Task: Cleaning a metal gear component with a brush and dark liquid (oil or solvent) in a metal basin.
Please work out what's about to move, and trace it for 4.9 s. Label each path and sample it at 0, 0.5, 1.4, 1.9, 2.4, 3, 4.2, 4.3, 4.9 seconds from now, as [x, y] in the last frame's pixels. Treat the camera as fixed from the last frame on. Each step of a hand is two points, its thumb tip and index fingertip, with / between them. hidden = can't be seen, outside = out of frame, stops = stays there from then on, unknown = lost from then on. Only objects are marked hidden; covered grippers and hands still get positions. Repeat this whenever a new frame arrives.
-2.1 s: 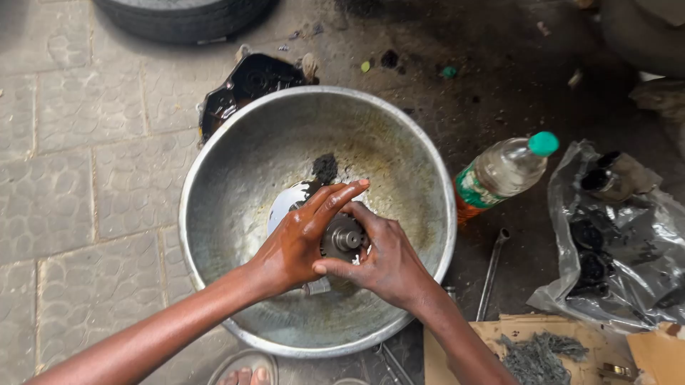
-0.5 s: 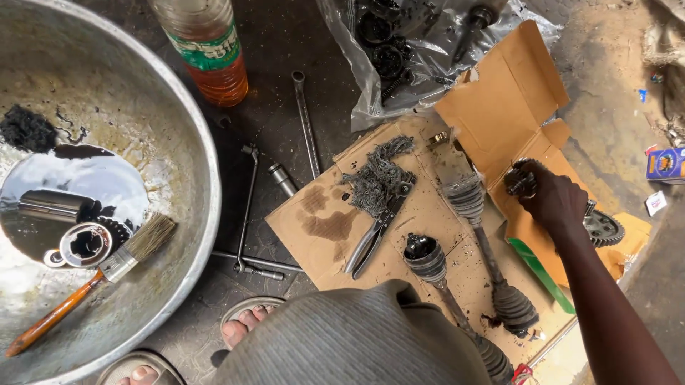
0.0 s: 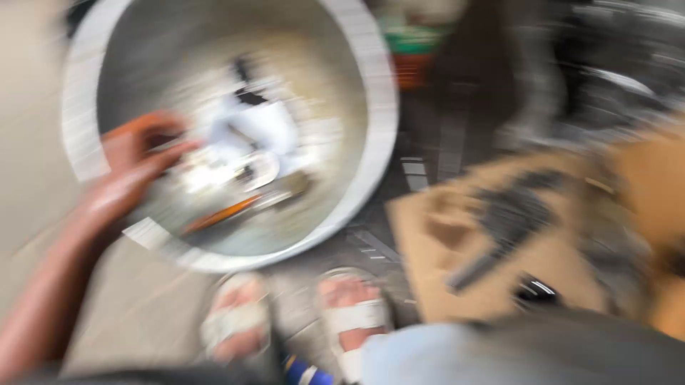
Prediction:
shiny cylindrical metal sleeve: [242, 135] [248, 127] [251, 102] [229, 148] [238, 149] [234, 143] [225, 144] stops
orange-handled paintbrush: [255, 202] [255, 202] [279, 178] [304, 67] [219, 114] [244, 113] [259, 93] [255, 120] [231, 115]
left hand: [180, 147]/[173, 135] [254, 184]/[249, 138] [253, 125]/[232, 106] [180, 129]/[209, 136] [188, 125]/[218, 128] [187, 114]/[213, 123] [180, 118]/[204, 127] [179, 123]/[206, 134] [170, 124]/[211, 128]

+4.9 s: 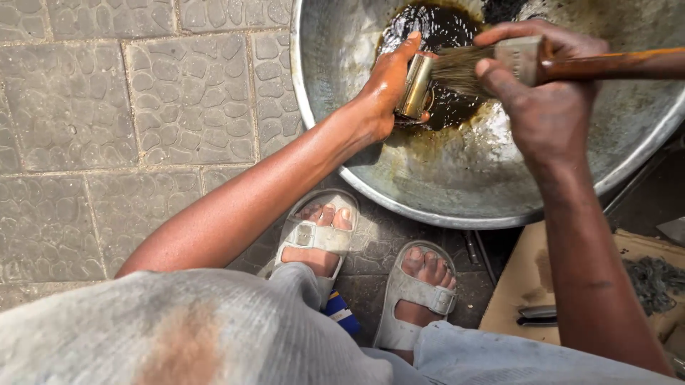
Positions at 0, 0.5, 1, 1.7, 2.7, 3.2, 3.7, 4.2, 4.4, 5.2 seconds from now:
shiny cylindrical metal sleeve: [415, 87] [409, 81] [418, 85] [412, 102] [408, 107] [418, 113] [420, 107] [406, 99] [408, 97] [389, 102]
orange-handled paintbrush: [562, 66] [492, 115] [517, 105] [510, 100] [516, 118] [527, 78] [569, 78] [503, 130] [537, 107] [485, 126]
left hand: [418, 32]/[439, 61] [415, 34]/[428, 59] [421, 41]/[433, 59] [414, 54]/[427, 70] [418, 51]/[432, 81] [429, 59]/[440, 81] [426, 57]/[438, 83] [422, 30]/[429, 70] [417, 35]/[424, 69] [399, 47]/[409, 73]
right hand: [473, 68]/[469, 53] [439, 111]/[433, 95] [439, 101]/[433, 85] [435, 99]/[430, 80] [442, 113]/[441, 92] [472, 74]/[471, 55] [470, 83]/[473, 64] [444, 114]/[445, 97] [452, 92]/[454, 74] [427, 108]/[424, 93]

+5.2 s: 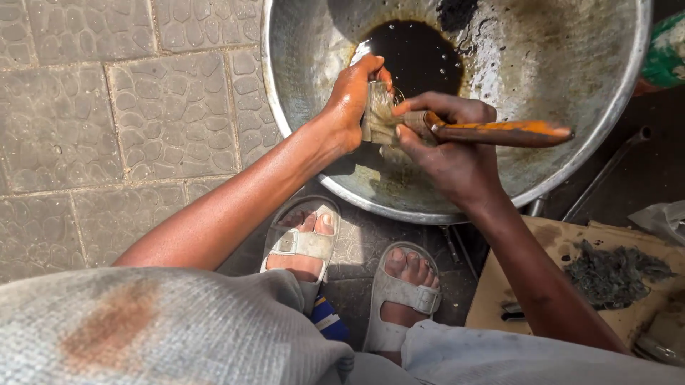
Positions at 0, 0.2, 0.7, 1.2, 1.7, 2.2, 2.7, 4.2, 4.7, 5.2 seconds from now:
shiny cylindrical metal sleeve: [376, 111] [389, 118] [378, 106] [380, 104] [385, 91] [395, 92] [399, 98] [383, 89] [372, 90] [380, 87]
orange-handled paintbrush: [466, 132] [499, 95] [439, 163] [461, 103] [515, 101] [492, 127] [509, 90] [515, 70] [452, 125] [487, 113]
left hand: [383, 58]/[394, 82] [392, 61]/[403, 82] [377, 57]/[386, 75] [396, 71]/[399, 78] [386, 44]/[402, 71] [402, 50]/[418, 82] [401, 48]/[418, 73] [380, 49]/[395, 50] [377, 43]/[389, 41] [369, 33]/[384, 47]
right hand: [409, 116]/[405, 101] [420, 99]/[418, 85] [392, 134]/[385, 121] [438, 123]/[441, 103] [430, 96]/[423, 81] [423, 110]/[420, 92] [428, 96]/[423, 81] [420, 90]/[412, 76] [399, 114]/[398, 96] [412, 116]/[406, 100]

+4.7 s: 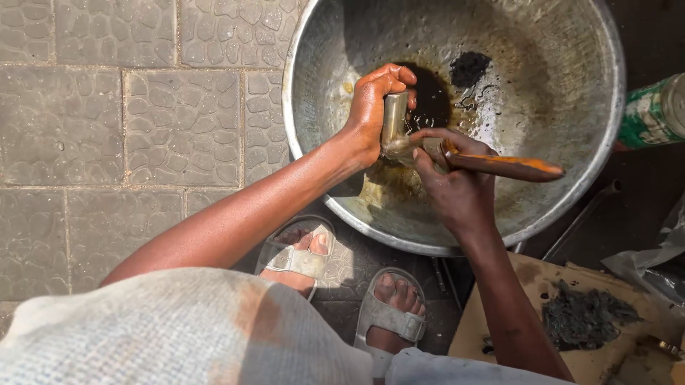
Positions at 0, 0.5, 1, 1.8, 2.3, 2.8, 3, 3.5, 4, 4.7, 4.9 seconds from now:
shiny cylindrical metal sleeve: [394, 120] [400, 118] [400, 131] [386, 122] [398, 135] [399, 120] [408, 136] [390, 123] [395, 114] [416, 130] [416, 133]
orange-handled paintbrush: [471, 160] [505, 154] [523, 128] [525, 105] [512, 131] [479, 156] [505, 130] [459, 136] [461, 172] [502, 174] [533, 172]
left hand: [403, 79]/[414, 78] [395, 68]/[407, 82] [402, 87]/[417, 83] [403, 89]/[400, 95] [409, 82]/[420, 92] [407, 71]/[415, 78] [407, 72]/[418, 82] [389, 77]/[399, 88] [399, 86]/[396, 89] [437, 154]/[446, 108] [431, 156]/[450, 104]
right hand: [423, 146]/[424, 130] [434, 148]/[430, 134] [439, 117]/[438, 103] [451, 123]/[449, 109] [441, 118]/[443, 102] [424, 148]/[424, 134] [436, 120]/[441, 104] [444, 142]/[442, 131] [426, 148]/[426, 128] [449, 153]/[452, 128] [456, 150]/[456, 133]

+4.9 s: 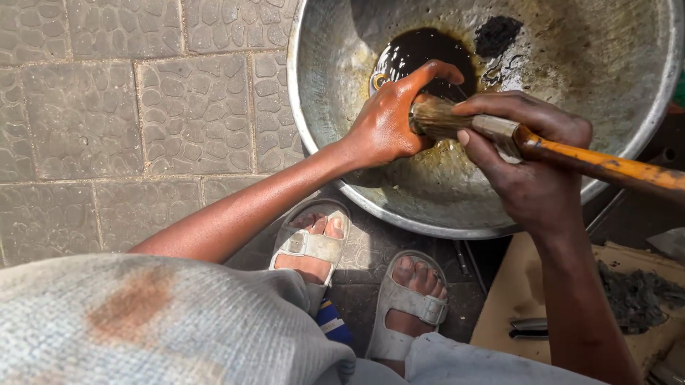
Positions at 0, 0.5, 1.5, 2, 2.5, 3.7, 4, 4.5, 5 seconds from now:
shiny cylindrical metal sleeve: [417, 115] [410, 122] [403, 112] [384, 107] [386, 110] [411, 97] [399, 102] [405, 118] [410, 117]
orange-handled paintbrush: [546, 150] [543, 154] [540, 94] [511, 118] [459, 150] [459, 108] [496, 109] [499, 127] [549, 102]
left hand: [435, 140]/[453, 81] [441, 145]/[453, 61] [431, 134]/[445, 61] [393, 70]/[396, 75] [391, 79]/[397, 86] [424, 123]/[437, 63] [409, 123]/[430, 66] [415, 128]/[433, 63] [417, 136]/[434, 39]
right hand: [459, 131]/[457, 112] [465, 128]/[463, 108] [460, 106]/[459, 87] [436, 140]/[430, 122] [418, 132]/[413, 112] [438, 135]/[441, 125] [441, 145]/[433, 130] [446, 114]/[442, 92] [463, 98]/[465, 77]

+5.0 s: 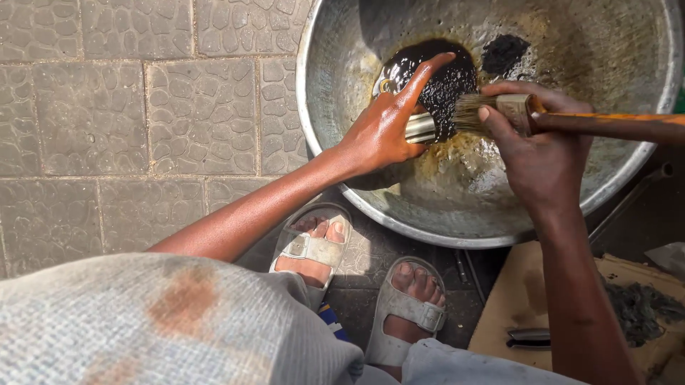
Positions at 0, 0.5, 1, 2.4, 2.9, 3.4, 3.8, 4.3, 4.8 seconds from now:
shiny cylindrical metal sleeve: [418, 127] [406, 122] [385, 97] [407, 97] [422, 100] [427, 112] [442, 100] [442, 99] [407, 90]
orange-handled paintbrush: [562, 121] [528, 149] [518, 151] [397, 152] stops
plastic bottle with green cap: outside outside outside outside [669, 83] [653, 74] [640, 66] [641, 75] [627, 91]
left hand: [425, 146]/[446, 53] [427, 100]/[438, 91] [396, 65]/[413, 77] [425, 88]/[430, 61] [428, 73]/[432, 90] [437, 71]/[439, 76] [464, 112]/[450, 86] [471, 110]/[457, 92] [426, 48]/[436, 76]
right hand: [473, 111]/[475, 91] [463, 117]/[466, 99] [455, 141]/[457, 120] unknown

